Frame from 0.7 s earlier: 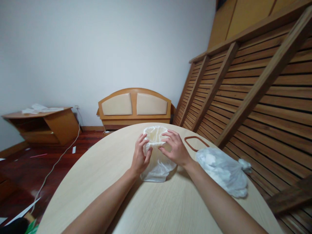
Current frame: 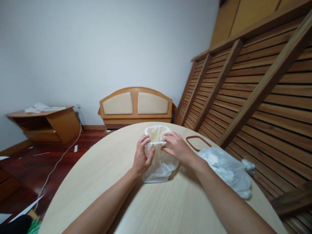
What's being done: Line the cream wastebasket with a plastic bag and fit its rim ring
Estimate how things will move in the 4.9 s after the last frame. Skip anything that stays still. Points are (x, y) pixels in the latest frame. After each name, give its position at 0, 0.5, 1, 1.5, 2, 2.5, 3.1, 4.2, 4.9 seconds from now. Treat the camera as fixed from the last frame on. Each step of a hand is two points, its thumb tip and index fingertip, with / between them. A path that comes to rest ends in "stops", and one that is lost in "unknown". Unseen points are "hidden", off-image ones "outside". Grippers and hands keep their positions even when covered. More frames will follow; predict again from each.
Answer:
cream wastebasket: (158, 153) (160, 153) (160, 153) (162, 155) (157, 160) (163, 163) (162, 166) (158, 163) (158, 161)
translucent white plastic liner bag: (158, 149) (160, 150) (160, 150) (162, 153) (158, 166) (166, 170) (167, 173) (163, 170) (163, 167)
left hand: (153, 149)/(151, 140) (153, 150)/(152, 142) (153, 150)/(152, 143) (156, 155)/(153, 144) (155, 138)/(154, 129) (155, 143)/(158, 141) (159, 147)/(161, 143) (152, 141)/(155, 139) (147, 140)/(149, 140)
right hand: (162, 147)/(161, 144) (163, 148)/(163, 147) (163, 149)/(163, 148) (160, 153)/(162, 154) (167, 165)/(163, 169) (169, 143)/(166, 137) (167, 144)/(163, 143) (164, 142)/(163, 142) (171, 141)/(170, 142)

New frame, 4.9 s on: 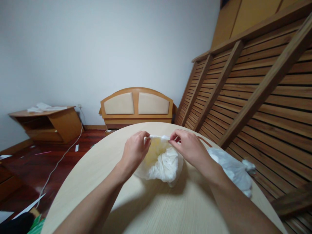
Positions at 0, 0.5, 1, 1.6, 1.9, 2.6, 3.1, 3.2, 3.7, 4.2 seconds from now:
left hand: (148, 139)/(150, 139) (148, 140)/(152, 138) (153, 144)/(153, 134) (151, 143)/(154, 141) (153, 144)/(156, 143) (152, 143)/(153, 143) (154, 143)/(154, 143) (155, 144)/(155, 143) (154, 141)/(156, 141) (155, 140)/(157, 141)
right hand: (172, 140)/(171, 141) (170, 140)/(168, 138) (174, 143)/(172, 148) (172, 145)/(167, 147) (170, 144)/(165, 146) (173, 145)/(170, 146) (167, 142)/(162, 141) (167, 142)/(161, 140) (167, 142)/(163, 142) (165, 141)/(163, 138)

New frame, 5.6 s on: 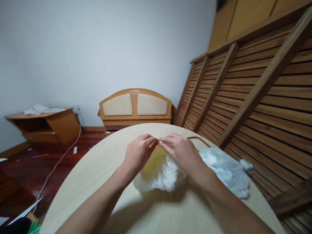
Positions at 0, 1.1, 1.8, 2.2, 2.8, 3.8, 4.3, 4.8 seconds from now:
cream wastebasket: (158, 166) (159, 166) (158, 172) stops
translucent white plastic liner bag: (163, 173) (165, 173) (159, 181) (160, 181) (161, 183) (156, 182) (159, 183) (161, 182)
left hand: (156, 143)/(158, 143) (148, 146)/(153, 144) (154, 149)/(158, 148) (154, 149)/(158, 148) (156, 151)/(161, 152) (153, 149)/(159, 150) (154, 149)/(161, 150) (157, 150)/(163, 149)
right hand: (161, 144)/(158, 140) (166, 145)/(162, 144) (164, 163)/(157, 162) (166, 162)/(160, 163) (166, 165)/(162, 166) unknown

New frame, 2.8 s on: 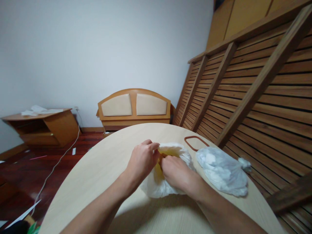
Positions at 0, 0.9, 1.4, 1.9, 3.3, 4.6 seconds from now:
cream wastebasket: (158, 172) (155, 170) (155, 172) (157, 171) (155, 163) (154, 165)
translucent white plastic liner bag: (160, 182) (155, 181) (158, 183) (160, 182) (157, 172) (156, 161)
left hand: (154, 150)/(160, 151) (152, 148)/(158, 149) (153, 149)/(159, 149) (155, 149)/(161, 148) (148, 142)/(154, 140) (146, 136)/(140, 126)

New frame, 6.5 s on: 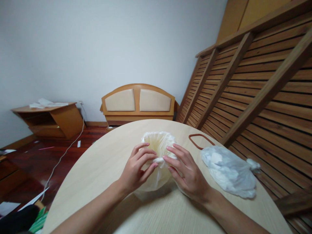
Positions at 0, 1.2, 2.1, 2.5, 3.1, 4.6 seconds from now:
cream wastebasket: (158, 165) (159, 166) (159, 163) (160, 165) (166, 167) (163, 170)
translucent white plastic liner bag: (159, 161) (163, 163) (165, 164) (166, 166) (171, 173) (166, 168)
left hand: (155, 163)/(157, 159) (151, 164)/(162, 159) (159, 168)/(163, 167) (159, 169)/(163, 162) (162, 178)/(166, 176) (160, 171)/(161, 165)
right hand: (171, 166)/(162, 158) (173, 168)/(168, 156) (177, 162)/(169, 160) (176, 165)/(168, 163) (185, 160)/(181, 144) (170, 166)/(171, 164)

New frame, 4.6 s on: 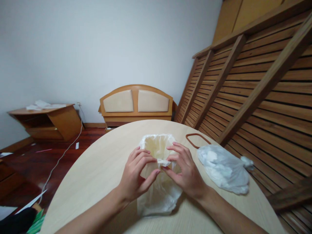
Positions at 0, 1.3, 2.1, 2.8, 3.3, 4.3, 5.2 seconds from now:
cream wastebasket: (158, 167) (159, 167) (158, 167) (158, 169) (158, 170) (158, 170) (165, 173)
translucent white plastic liner bag: (161, 165) (159, 164) (159, 163) (160, 166) (160, 166) (164, 167) (170, 175)
left hand: (156, 168)/(157, 162) (152, 161)/(154, 160) (152, 162)/(156, 157) (154, 165)/(156, 161) (152, 164)/(157, 164) (157, 168)/(163, 165) (164, 195)/(173, 193)
right hand: (166, 163)/(167, 161) (167, 164)/(163, 160) (164, 168)/(164, 158) (172, 165)/(169, 163) (173, 164)/(169, 163) (171, 165)/(167, 164) (180, 148)/(177, 143)

